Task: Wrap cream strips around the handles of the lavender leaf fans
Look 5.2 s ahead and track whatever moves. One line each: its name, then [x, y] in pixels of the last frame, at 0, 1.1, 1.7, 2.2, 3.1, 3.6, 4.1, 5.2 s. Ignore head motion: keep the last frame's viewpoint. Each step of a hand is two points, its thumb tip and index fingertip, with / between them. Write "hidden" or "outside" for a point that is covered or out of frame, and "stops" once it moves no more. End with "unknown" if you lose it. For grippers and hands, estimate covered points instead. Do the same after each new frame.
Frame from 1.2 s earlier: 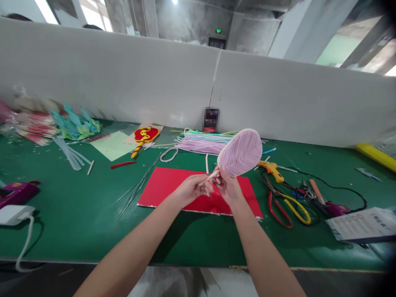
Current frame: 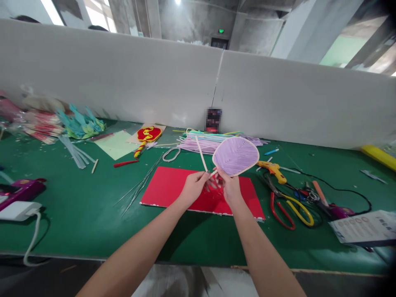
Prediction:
lavender leaf fan: [235, 157] [230, 147] [236, 160] [239, 155] [237, 161] [234, 159] [238, 155] [238, 156]
cream pipe cleaner strip: [201, 154] [198, 144] [201, 151] [209, 160] [219, 148] [201, 154] [208, 161] [196, 151]
left hand: [210, 173]/[214, 183] [206, 171]/[209, 174] [212, 174]/[215, 183] [211, 177]/[213, 184] [209, 178]/[210, 178] [212, 176]/[215, 183] [213, 179]/[217, 185] [209, 174]/[209, 175]

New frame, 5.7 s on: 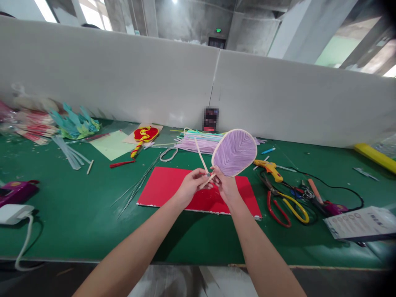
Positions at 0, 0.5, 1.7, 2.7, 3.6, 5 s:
lavender leaf fan: [234, 153] [233, 153] [234, 155] [228, 146] [228, 157] [234, 154]
cream pipe cleaner strip: [201, 156] [210, 162] [202, 158] [203, 155] [202, 151] [207, 172]
left hand: [210, 177]/[207, 176] [211, 180]/[212, 185] [209, 173]/[213, 180] [207, 173]/[211, 179] [208, 175]/[210, 182] [207, 175]/[208, 179]

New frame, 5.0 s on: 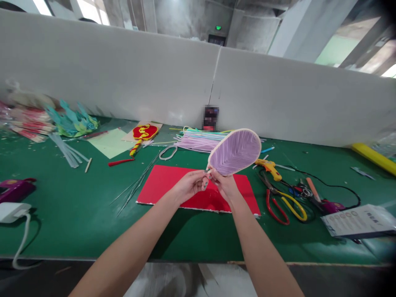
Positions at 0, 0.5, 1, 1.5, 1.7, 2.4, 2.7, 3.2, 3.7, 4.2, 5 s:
lavender leaf fan: [234, 153] [222, 148] [228, 154] [234, 152] [233, 152] [227, 153] [227, 160] [227, 155] [232, 152] [227, 150] [223, 158]
cream pipe cleaner strip: [207, 170] [195, 143] [199, 147] [210, 163] [212, 159] [215, 152] [218, 155] [203, 151] [211, 157] [208, 168] [215, 153]
left hand: [207, 174]/[208, 177] [201, 168]/[204, 173] [207, 171]/[210, 178] [206, 175]/[206, 182] [207, 174]/[209, 178] [205, 174]/[206, 176] [208, 176]/[209, 176] [208, 172]/[210, 181] [210, 175]/[213, 182] [207, 172]/[210, 178] [203, 174]/[202, 177]
right hand: [212, 170]/[210, 169] [209, 169]/[209, 166] [217, 165]/[216, 169] [218, 169]/[217, 173] [219, 168]/[216, 174] [215, 165]/[209, 167] [216, 166]/[211, 168] [217, 165]/[217, 167] [220, 167]/[218, 171] [220, 166]/[214, 171] [212, 168]/[210, 169]

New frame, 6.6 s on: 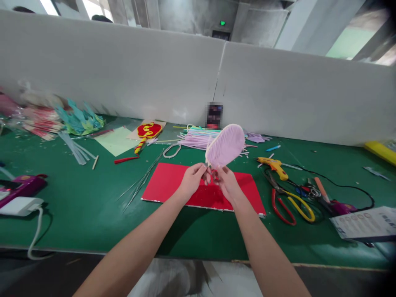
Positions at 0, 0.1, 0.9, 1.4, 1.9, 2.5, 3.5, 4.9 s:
lavender leaf fan: [225, 147] [218, 148] [225, 158] [226, 154] [224, 152] [226, 150] [229, 154] [235, 151]
cream pipe cleaner strip: [206, 159] [202, 146] [220, 154] [203, 150] [205, 170] [199, 153] [204, 153] [212, 175]
left hand: [206, 166]/[209, 175] [204, 166]/[206, 175] [206, 172]/[205, 171] [206, 169]/[208, 177] [205, 169]/[209, 176] [209, 169]/[207, 169] [210, 172]/[210, 169] [213, 172]/[217, 179]
right hand: [216, 166]/[214, 168] [215, 166]/[212, 166] [221, 163]/[212, 168] [216, 166]/[214, 167] [218, 166]/[217, 169] [219, 166]/[220, 168] stops

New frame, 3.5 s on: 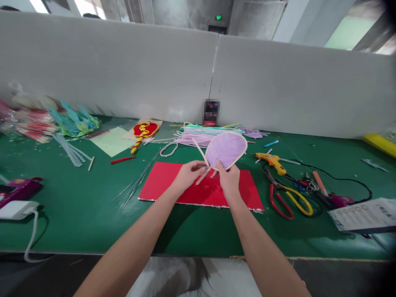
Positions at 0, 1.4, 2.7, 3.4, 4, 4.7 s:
cream pipe cleaner strip: [200, 151] [209, 172] [201, 157] [193, 154] [193, 158] [203, 175]
left hand: [207, 169]/[207, 166] [209, 169]/[215, 176] [205, 169]/[206, 168] [205, 167]/[202, 169] [204, 167]/[200, 169] [206, 173]/[207, 170]

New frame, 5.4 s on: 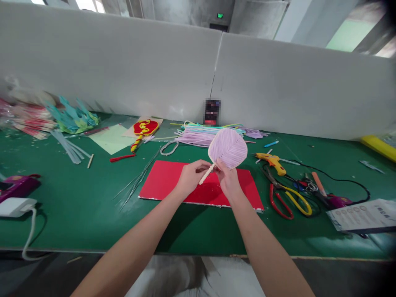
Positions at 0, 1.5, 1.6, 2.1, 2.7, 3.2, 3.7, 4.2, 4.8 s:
lavender leaf fan: [227, 150] [230, 148] [230, 147] [228, 147] [206, 129] [223, 145] [230, 152] stops
cream pipe cleaner strip: [208, 172] [212, 167] [211, 166] [209, 167] [216, 158] [222, 183] [223, 187] [221, 188] [225, 183]
left hand: [211, 169]/[213, 167] [213, 170]/[213, 169] [212, 170]/[213, 169] [210, 170]/[211, 172] [200, 160]/[200, 162] [208, 166]/[207, 170] [212, 174]/[212, 175] stops
right hand: [218, 161]/[218, 161] [218, 160]/[217, 160] [217, 161]/[216, 158] [214, 162]/[214, 159] [226, 159]/[224, 157] [211, 164]/[209, 164] [214, 163]/[212, 161] [212, 164]/[212, 164] [212, 163]/[213, 157]

